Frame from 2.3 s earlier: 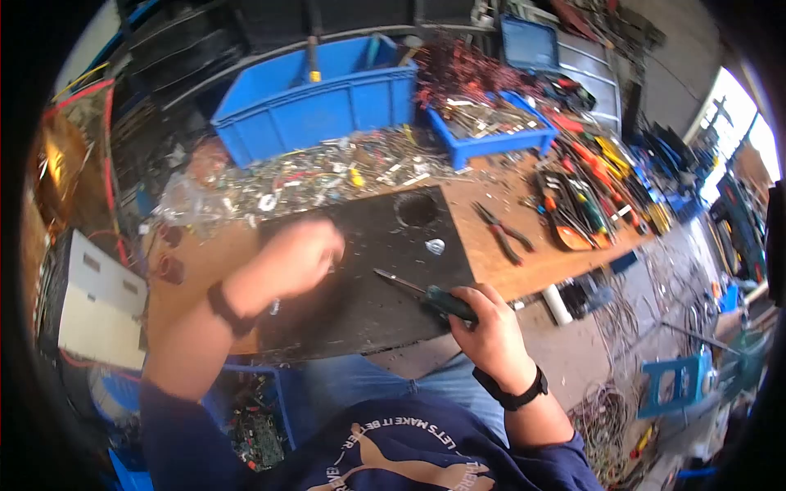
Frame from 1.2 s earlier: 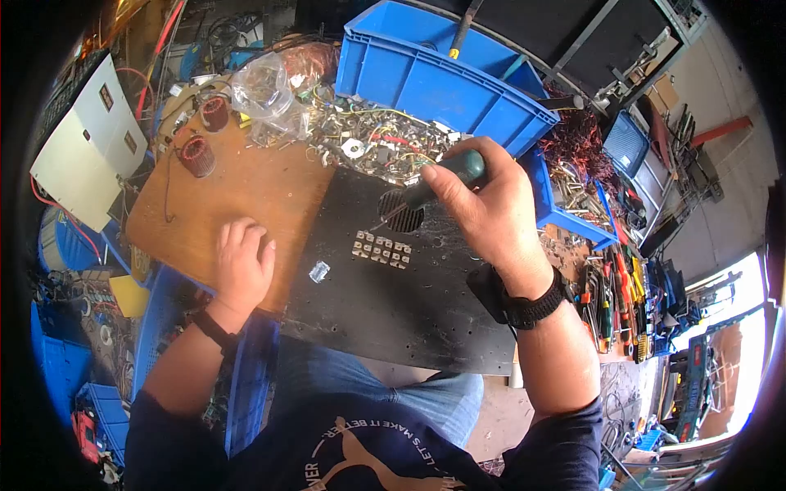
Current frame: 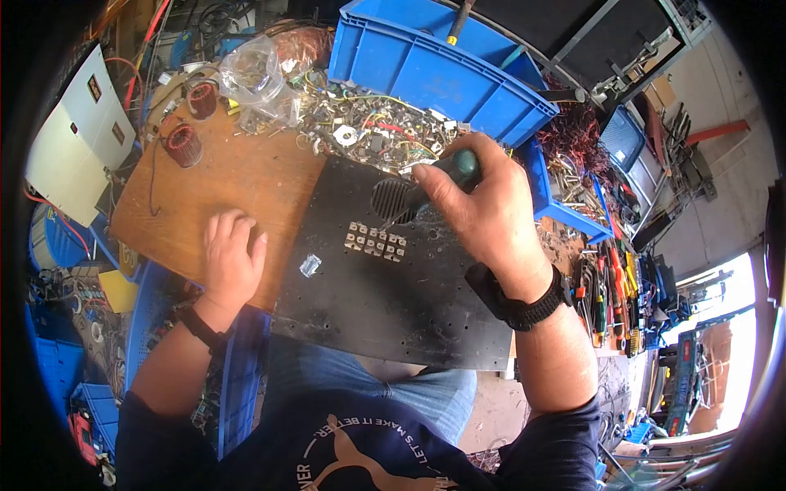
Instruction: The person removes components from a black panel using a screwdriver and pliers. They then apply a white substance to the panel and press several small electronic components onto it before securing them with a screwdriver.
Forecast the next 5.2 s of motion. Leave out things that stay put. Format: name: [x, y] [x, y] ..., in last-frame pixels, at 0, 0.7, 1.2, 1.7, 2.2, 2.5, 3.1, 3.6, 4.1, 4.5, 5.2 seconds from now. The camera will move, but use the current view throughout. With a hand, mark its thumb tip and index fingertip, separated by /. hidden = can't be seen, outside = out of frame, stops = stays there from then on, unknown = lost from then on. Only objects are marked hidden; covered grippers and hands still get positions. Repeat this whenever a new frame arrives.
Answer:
green-handled screwdriver: [425, 191] [416, 176] [422, 130] [427, 141] [413, 136] [409, 140] [417, 158] [396, 193] [411, 198] [418, 183] [419, 191]
left hand: [259, 237]/[251, 222] [260, 238]/[251, 222] [258, 237]/[250, 223] [254, 216]/[250, 206] [384, 175]/[383, 141] [383, 174]/[380, 137] [403, 203]/[406, 184] [402, 200]/[396, 177] [424, 196]/[416, 157] [424, 192]/[423, 159] [435, 191]/[425, 166]
right hand: [422, 176]/[451, 155] [389, 159]/[438, 152] [402, 113]/[412, 139] [421, 121]/[424, 136] [410, 126]/[413, 139] [399, 129]/[408, 141] [392, 150]/[418, 154] [403, 167]/[440, 171] [434, 179]/[448, 172] [437, 173]/[439, 161] [454, 178]/[453, 167]

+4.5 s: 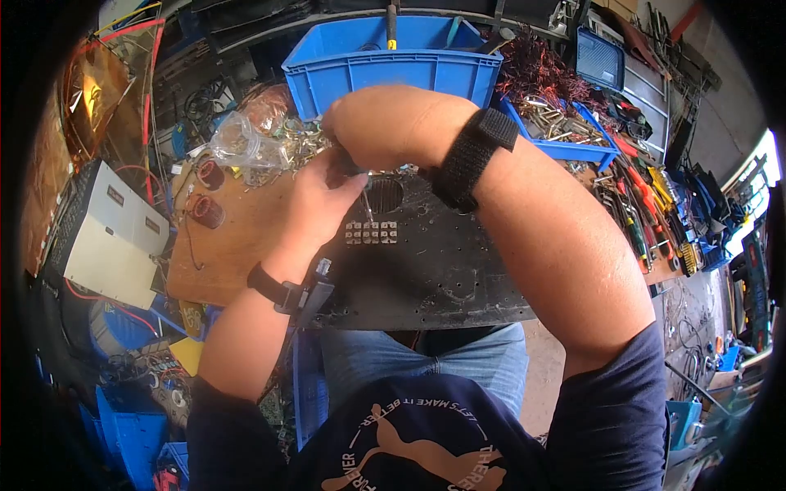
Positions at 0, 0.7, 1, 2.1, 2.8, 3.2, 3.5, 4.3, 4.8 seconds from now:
left hand: [366, 175]/[358, 151] [376, 170]/[364, 156] [386, 168]/[371, 153] [378, 174]/[371, 150] [382, 174]/[369, 158] [383, 173]/[374, 158] [377, 179]/[366, 163] [370, 179]/[365, 158] [371, 178]/[364, 156]
right hand: [355, 155]/[361, 147] [361, 153]/[365, 146] [366, 156]/[368, 141] [370, 153]/[365, 138] [356, 155]/[365, 138] [363, 159]/[377, 135] [360, 157]/[371, 136] [357, 154]/[372, 149] [361, 143]/[376, 142]

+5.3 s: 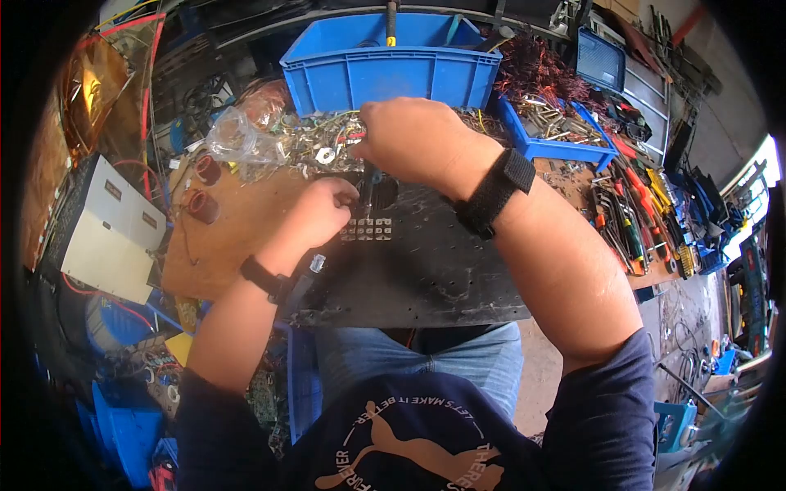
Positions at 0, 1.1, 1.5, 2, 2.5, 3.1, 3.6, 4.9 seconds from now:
green-handled screwdriver: [370, 176] [574, 218] [555, 241] [533, 247] [527, 247] [527, 247] [530, 250] [401, 164]
left hand: [343, 211]/[353, 197] [359, 219]/[364, 217] [358, 218]/[361, 214] [358, 217]/[358, 214] [369, 213]/[363, 214] [368, 123]/[367, 112] [247, 258]/[240, 253] [254, 259]/[248, 254]
right hand: [364, 148]/[381, 132] [604, 232]/[613, 220] [572, 261]/[587, 254] [550, 277]/[567, 267] [557, 291]/[572, 281] [564, 297]/[572, 289] [538, 280]/[549, 274] [380, 126]/[395, 119]

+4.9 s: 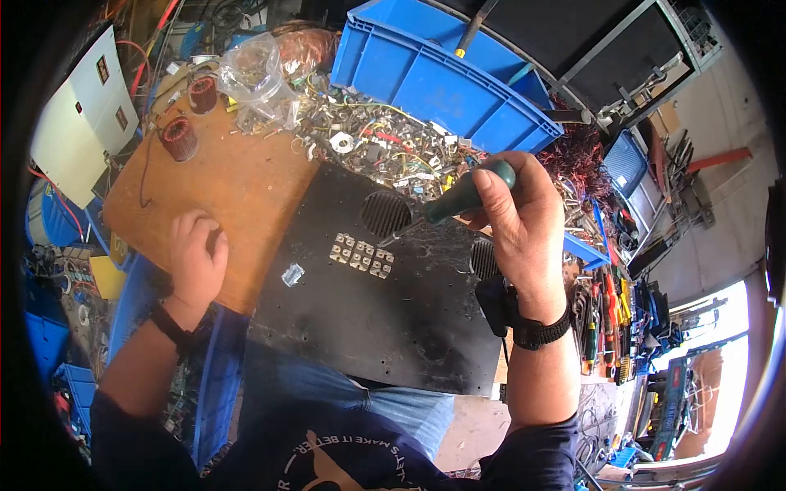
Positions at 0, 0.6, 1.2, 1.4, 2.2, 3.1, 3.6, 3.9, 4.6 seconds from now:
green-handled screwdriver: [442, 207] [443, 213] [428, 207] [421, 208] [423, 215] [429, 194] [424, 197] [422, 200] [408, 225]
right hand: [473, 174]/[484, 169] [465, 184]/[482, 179] [431, 175]/[472, 178] [433, 148]/[438, 170] [408, 169]/[427, 190] [426, 215]/[455, 184] [434, 207]/[448, 168] [448, 193]/[439, 169] [433, 199]/[442, 178]

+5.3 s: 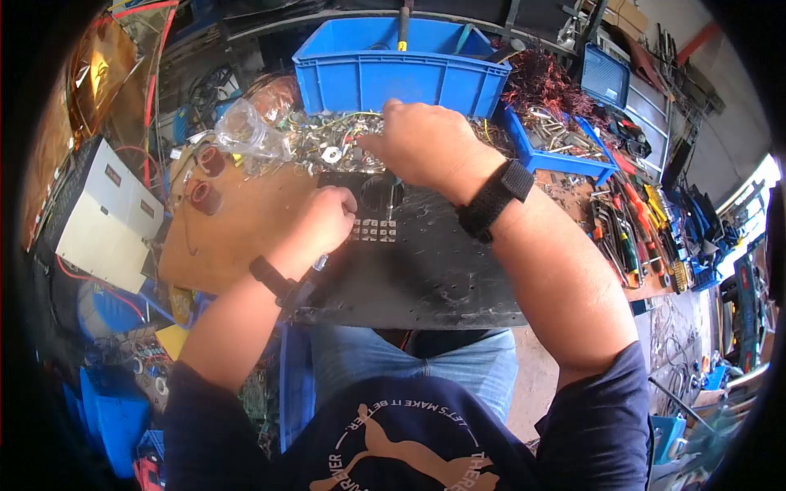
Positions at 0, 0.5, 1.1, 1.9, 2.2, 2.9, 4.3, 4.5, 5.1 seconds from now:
green-handled screwdriver: [395, 179] [389, 178] [386, 158] [381, 162] [383, 162] [383, 169] [402, 168] [419, 165] [492, 222]
left hand: [349, 216]/[349, 210] [395, 183]/[396, 152] [406, 165]/[397, 143] [402, 168]/[391, 141] [400, 171]/[389, 139] [401, 173]/[393, 144] [385, 179]/[388, 148] [371, 198]/[374, 188] [389, 219]/[377, 210]
right hand: [381, 146]/[393, 130] [372, 157]/[380, 132] [403, 147]/[395, 136] [386, 145]/[391, 133] [385, 150]/[381, 135] [393, 150]/[394, 128] [396, 140]/[413, 128] [426, 139]/[434, 124] [491, 229]/[506, 215]

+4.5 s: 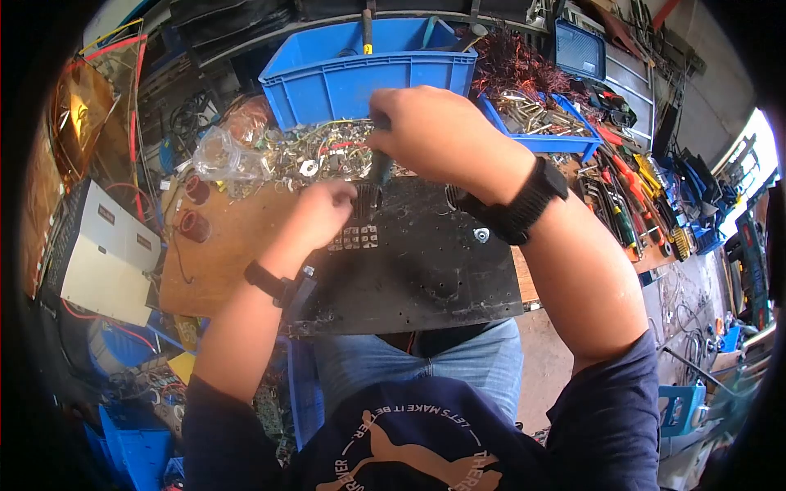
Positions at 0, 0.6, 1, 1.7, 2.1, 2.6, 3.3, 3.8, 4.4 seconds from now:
green-handled screwdriver: [379, 169] [459, 217] [460, 214] [467, 216] [505, 228] [569, 270] [563, 280] [568, 267] [483, 236]
pair of small black modules with metal terminals: [345, 239] [345, 239] [345, 239] [345, 239] [345, 239] [345, 239] [345, 239] [345, 239] [361, 237]
left hand: [347, 206]/[349, 196] [370, 224]/[358, 217] [368, 225]/[357, 220] [362, 202]/[360, 203] [312, 174]/[311, 169] [329, 220]/[329, 219] [332, 228]/[328, 226] [327, 147]/[327, 138] [359, 245]/[362, 226]
right hand: [381, 142]/[390, 126] [460, 224]/[474, 207] [463, 225]/[474, 205] [463, 226]/[477, 212] [536, 229]/[550, 207] [615, 271]/[617, 260] [604, 280]/[608, 271] [611, 267]/[611, 261] [523, 228]/[531, 218]

